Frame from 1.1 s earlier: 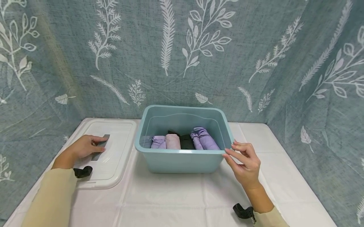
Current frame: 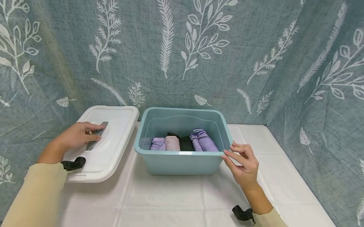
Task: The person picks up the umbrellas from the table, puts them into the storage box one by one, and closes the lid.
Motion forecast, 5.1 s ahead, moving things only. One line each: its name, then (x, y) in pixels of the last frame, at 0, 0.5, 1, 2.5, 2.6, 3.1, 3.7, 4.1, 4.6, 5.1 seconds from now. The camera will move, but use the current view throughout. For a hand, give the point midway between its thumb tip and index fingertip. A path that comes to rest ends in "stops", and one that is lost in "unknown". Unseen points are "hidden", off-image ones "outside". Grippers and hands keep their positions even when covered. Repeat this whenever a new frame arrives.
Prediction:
white plastic lid with gray handle: (98, 137) (97, 128) (103, 118) (154, 116) (156, 117) (170, 123) (180, 124) (183, 127) stops
left hand: (100, 132) (98, 123) (104, 113) (153, 114) (156, 114) (170, 120) (179, 123) (183, 126) stops
right hand: (215, 154) (215, 154) (215, 153) (216, 154) (216, 153) (216, 153) (221, 152) (224, 150) (218, 149) (214, 151)

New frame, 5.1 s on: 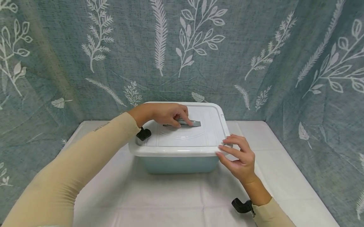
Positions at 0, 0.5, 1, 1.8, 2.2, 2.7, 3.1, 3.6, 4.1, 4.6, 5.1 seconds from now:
left hand: (180, 126) (179, 126) (175, 124) (156, 118) (146, 110) (135, 118) unknown

